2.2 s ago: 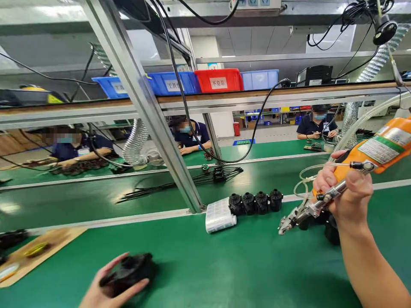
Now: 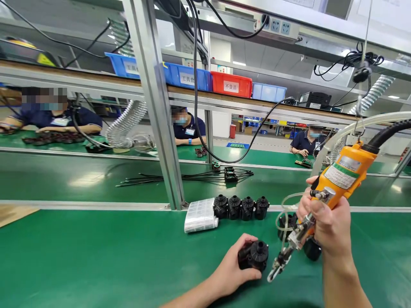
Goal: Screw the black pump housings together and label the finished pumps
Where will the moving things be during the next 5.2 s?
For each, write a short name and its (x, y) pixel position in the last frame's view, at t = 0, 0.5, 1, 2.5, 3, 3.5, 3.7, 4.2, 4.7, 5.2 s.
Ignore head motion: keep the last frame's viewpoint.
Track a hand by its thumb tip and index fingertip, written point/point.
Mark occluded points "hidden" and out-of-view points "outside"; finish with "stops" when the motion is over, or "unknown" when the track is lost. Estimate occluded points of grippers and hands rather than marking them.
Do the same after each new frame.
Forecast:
orange electric screwdriver: (328, 195) (298, 191) (271, 197) hidden (365, 193) (326, 188) (309, 191) (307, 188) (288, 189) (302, 190)
black pump housing: (255, 257) (254, 257) (254, 259) (241, 227) stops
black pump housing: hidden hidden hidden outside (84, 285) (182, 270) (237, 266) (247, 265) (249, 263) (250, 267)
right hand: (302, 199)/(309, 182) (271, 198)/(284, 180) (242, 210)/(258, 196) unknown

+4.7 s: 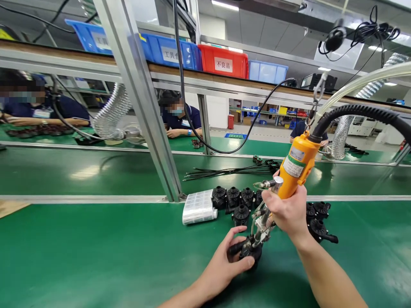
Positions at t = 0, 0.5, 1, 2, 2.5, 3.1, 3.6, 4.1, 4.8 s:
orange electric screwdriver: (289, 181) (305, 182) (307, 192) (269, 197) (330, 187) (308, 181) (283, 188) (323, 185) (290, 188)
black pump housing: (249, 253) (249, 260) (248, 264) (246, 269) (243, 257) (247, 260) (246, 261) (249, 262) (248, 269)
left hand: (252, 260)/(246, 231) (255, 275)/(246, 230) (261, 282)/(257, 242) (260, 283)/(262, 244) (251, 277)/(244, 231) (251, 274)/(251, 237) (252, 272)/(250, 239) (254, 273)/(252, 241) (261, 275)/(258, 248)
right hand: (260, 194)/(274, 182) (279, 188)/(293, 174) (276, 207)/(286, 177) (231, 220)/(250, 200) (300, 193)/(308, 173) (279, 187)/(292, 172) (255, 197)/(272, 184) (290, 190)/(303, 173) (258, 199)/(272, 181)

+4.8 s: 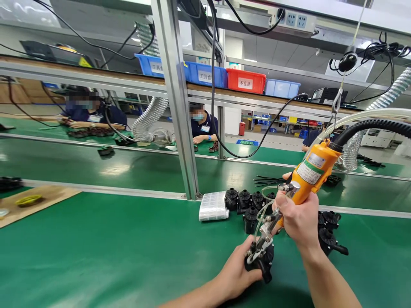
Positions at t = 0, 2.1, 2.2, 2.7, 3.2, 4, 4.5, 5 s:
orange electric screwdriver: (300, 188) hidden hidden (328, 184) (323, 180) (314, 179) (298, 180) (337, 185)
black pump housing: (260, 258) (303, 234) stops
black pump housing: hidden (71, 240) (132, 250) (255, 248) (258, 247) (261, 248) (261, 248) (263, 251)
left hand: (269, 273)/(267, 248) (98, 240)/(58, 226) (145, 258)/(135, 227) (269, 262)/(256, 229) (264, 244)/(258, 231) (266, 244)/(256, 235) (265, 244)/(255, 238) (270, 270)/(267, 236)

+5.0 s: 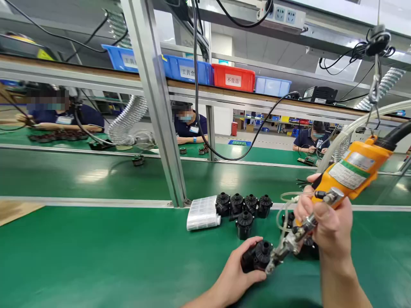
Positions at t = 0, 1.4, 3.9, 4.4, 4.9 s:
orange electric screwdriver: (334, 188) (279, 192) hidden (349, 186) (319, 184)
black pump housing: (258, 258) (260, 260) (259, 224) stops
black pump housing: hidden hidden hidden (221, 268) (254, 260)
right hand: (308, 202)/(313, 182) (246, 211)/(264, 195) unknown

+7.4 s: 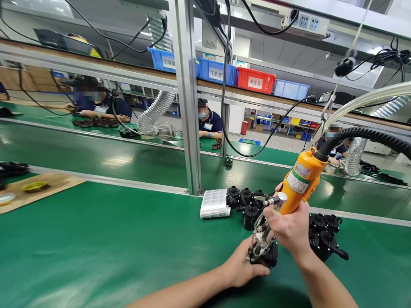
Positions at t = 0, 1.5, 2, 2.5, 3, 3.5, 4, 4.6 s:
orange electric screwdriver: (293, 192) hidden hidden (374, 203) (341, 187) (316, 183) (308, 185) (335, 190)
black pump housing: (264, 254) (230, 220) stops
black pump housing: hidden outside (34, 251) (119, 251) (267, 249) (268, 243) (267, 246) (267, 254)
left hand: (272, 274)/(275, 236) (250, 292)/(263, 270) unknown

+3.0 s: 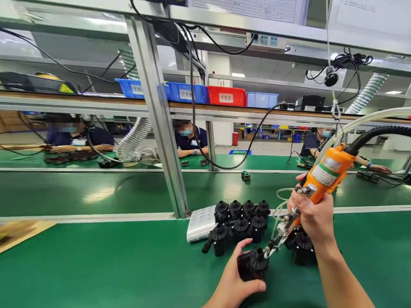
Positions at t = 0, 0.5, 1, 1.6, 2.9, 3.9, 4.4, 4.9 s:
orange electric screwdriver: (315, 187) (292, 187) (286, 190) (305, 191) (276, 199) (307, 190) (301, 190) (278, 195)
left hand: (266, 288)/(253, 240) (259, 266)/(258, 248) (260, 270)/(257, 249) (270, 296)/(265, 257) (271, 296)/(267, 254) (258, 279)/(256, 261) (261, 277)/(254, 264) (260, 277)/(255, 265)
right hand: (291, 194)/(302, 181) (269, 196)/(280, 187) (264, 197)/(276, 189) (283, 206)/(290, 190) (251, 214)/(264, 199) (285, 198)/(295, 183) (274, 201)/(287, 187) (252, 208)/(267, 196)

